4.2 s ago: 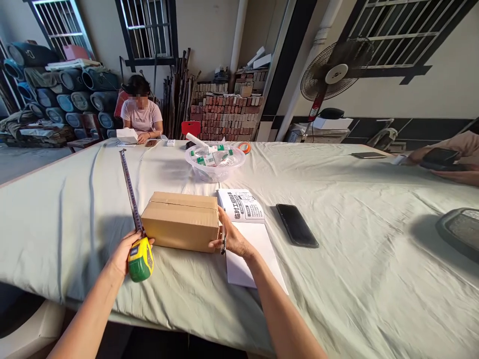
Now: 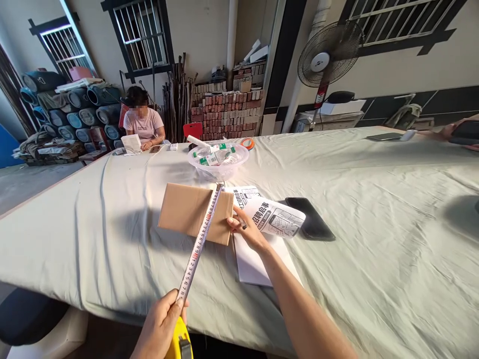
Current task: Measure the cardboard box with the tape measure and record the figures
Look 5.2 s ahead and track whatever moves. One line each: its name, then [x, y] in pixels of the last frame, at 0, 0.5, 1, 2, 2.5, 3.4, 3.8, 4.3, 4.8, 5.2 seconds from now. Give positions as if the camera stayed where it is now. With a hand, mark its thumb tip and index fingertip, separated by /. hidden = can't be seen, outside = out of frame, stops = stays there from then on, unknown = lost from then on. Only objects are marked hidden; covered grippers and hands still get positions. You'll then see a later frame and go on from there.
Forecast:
brown cardboard box: [197, 212] [194, 206] [191, 207] [174, 197] stops
yellow and green tape measure: [180, 344] [192, 357] [182, 357] [220, 238] stops
clear pen with black cap: [240, 222] [242, 219] [226, 232] [263, 217] [259, 220] stops
left hand: [187, 297]/[188, 311] [192, 303]/[196, 321] [184, 306]/[188, 319] [229, 216]/[232, 216] stops
right hand: [228, 217]/[226, 202] [229, 214]/[221, 207] [214, 229]/[223, 199] [242, 213]/[242, 219] [241, 217]/[242, 223] stops

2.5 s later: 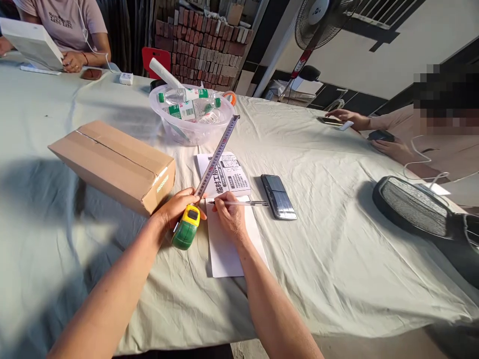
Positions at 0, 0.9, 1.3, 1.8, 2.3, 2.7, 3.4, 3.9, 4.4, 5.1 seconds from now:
clear pen with black cap: [239, 202] [236, 203] [239, 202] [237, 202] [239, 203] [238, 202] [239, 202] [241, 203] [240, 203] [243, 213]
right hand: [218, 198]/[217, 205] [216, 198]/[217, 205] [218, 198]/[218, 206] [217, 199]/[218, 206] [220, 198]/[219, 206] [219, 198]/[218, 206] [220, 199]/[220, 206] [222, 199]/[221, 205] [222, 199]/[221, 206] [230, 190]/[226, 187]

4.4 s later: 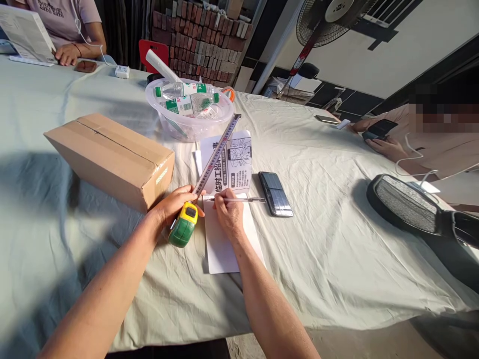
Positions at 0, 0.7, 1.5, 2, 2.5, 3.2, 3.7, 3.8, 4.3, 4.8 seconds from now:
yellow and green tape measure: [183, 224] [183, 224] [185, 246] [180, 264] [186, 251] [191, 225] stops
clear pen with black cap: [237, 199] [240, 210] [212, 209] [213, 207] [220, 203] [260, 192] [272, 196] [268, 188] [246, 185] [243, 233]
black smartphone: [275, 193] [275, 193] [275, 193] [275, 193] [275, 193] [281, 192] [266, 183] [261, 177] [235, 173] [239, 171]
left hand: [200, 198]/[206, 195] [198, 197]/[206, 194] [200, 214]/[195, 210] [193, 230]/[192, 225] [203, 214]/[201, 207] [207, 199]/[209, 193] [201, 202]/[200, 195] [202, 202]/[201, 196] [202, 202]/[202, 199] [202, 199]/[202, 194]
right hand: [219, 196]/[218, 202] [228, 186]/[224, 183] [215, 196]/[210, 185] [215, 196]/[211, 186] [221, 190]/[217, 183] [254, 186]/[268, 179] [262, 190]/[276, 189] [257, 181]/[270, 180] [240, 177]/[249, 178] [245, 219]/[246, 216]

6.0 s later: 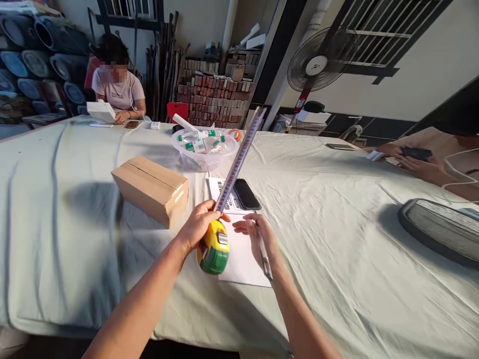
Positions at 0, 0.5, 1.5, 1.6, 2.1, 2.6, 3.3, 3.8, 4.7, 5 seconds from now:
brown cardboard box: [151, 189] [152, 190] [165, 203] [166, 203] [174, 204] [175, 212] [181, 215] [184, 197] [167, 195] [166, 192]
yellow and green tape measure: [213, 248] [128, 339] outside outside outside [35, 312] [62, 241] [146, 355] [159, 347] [203, 291]
clear pen with black cap: [263, 252] [179, 215] [206, 230] [206, 228] [214, 230] [227, 230] [228, 231] [228, 221] [198, 235] [261, 223]
left hand: [222, 214]/[221, 216] [143, 295]/[146, 301] [140, 326]/[142, 342] [143, 324]/[145, 338] [137, 320]/[139, 333] [89, 260]/[78, 274] [96, 218]/[93, 226] [157, 295]/[151, 315] [163, 280]/[160, 295] [214, 244]/[210, 245]
right hand: [244, 221]/[241, 223] [164, 220]/[179, 201] [193, 232]/[204, 217] [193, 232]/[204, 217] [199, 229]/[214, 214] [211, 228]/[221, 215] [212, 226]/[219, 217] [217, 211]/[222, 214] [187, 234]/[201, 216] [243, 202]/[233, 204]

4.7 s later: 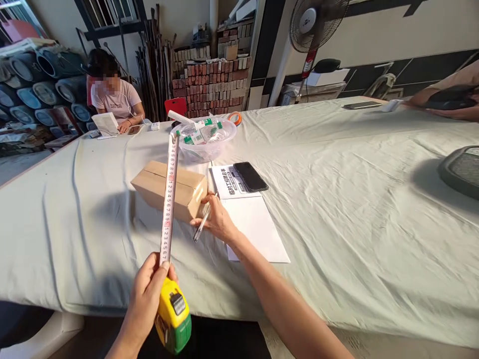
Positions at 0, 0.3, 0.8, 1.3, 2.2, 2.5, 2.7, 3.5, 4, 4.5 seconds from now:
yellow and green tape measure: [173, 316] [210, 270] [219, 240] stops
clear pen with black cap: [202, 222] [263, 202] [250, 202] stops
left hand: [171, 263]/[171, 276] [215, 228]/[213, 229] [220, 212]/[217, 211] [220, 212]/[219, 210] stops
right hand: [191, 222]/[203, 205] [241, 185]/[233, 188] [229, 198]/[232, 207] [229, 198]/[234, 207] [230, 199]/[235, 207] stops

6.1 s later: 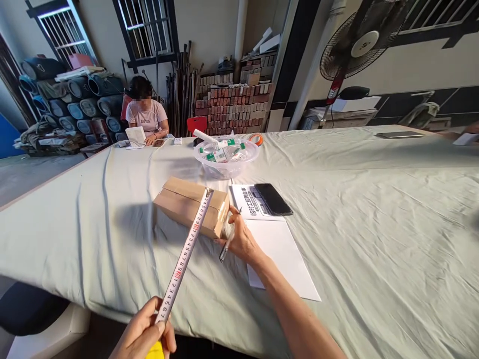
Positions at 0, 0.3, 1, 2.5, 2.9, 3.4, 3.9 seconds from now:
brown cardboard box: [192, 206] [192, 213] [192, 213] [205, 223] [200, 212] [208, 198] [206, 205]
yellow and green tape measure: hidden outside outside [113, 244] [159, 331] [202, 345] [199, 351]
clear pen with black cap: [228, 238] [233, 239] [235, 238] [256, 241] [248, 235] [256, 225] [241, 234]
right hand: [217, 240]/[228, 225] [223, 242]/[230, 226] [221, 245]/[230, 227] [237, 235]/[239, 224] [232, 226]/[240, 223] [242, 217]/[247, 223] [229, 225]/[241, 221]

